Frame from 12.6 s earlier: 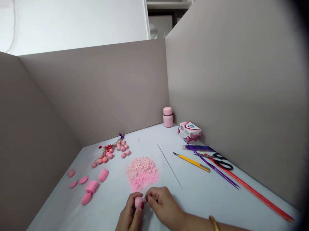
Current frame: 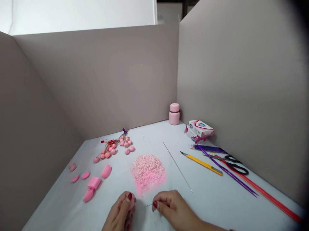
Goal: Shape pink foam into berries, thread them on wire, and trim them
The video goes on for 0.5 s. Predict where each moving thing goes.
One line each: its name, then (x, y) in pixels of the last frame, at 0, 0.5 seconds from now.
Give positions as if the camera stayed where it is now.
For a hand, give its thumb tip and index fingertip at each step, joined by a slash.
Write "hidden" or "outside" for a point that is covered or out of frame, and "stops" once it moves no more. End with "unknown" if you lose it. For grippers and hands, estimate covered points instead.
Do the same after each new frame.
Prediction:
short thin wire: (149, 205) (151, 193)
right hand: (156, 204)/(153, 211) (156, 193)/(156, 200)

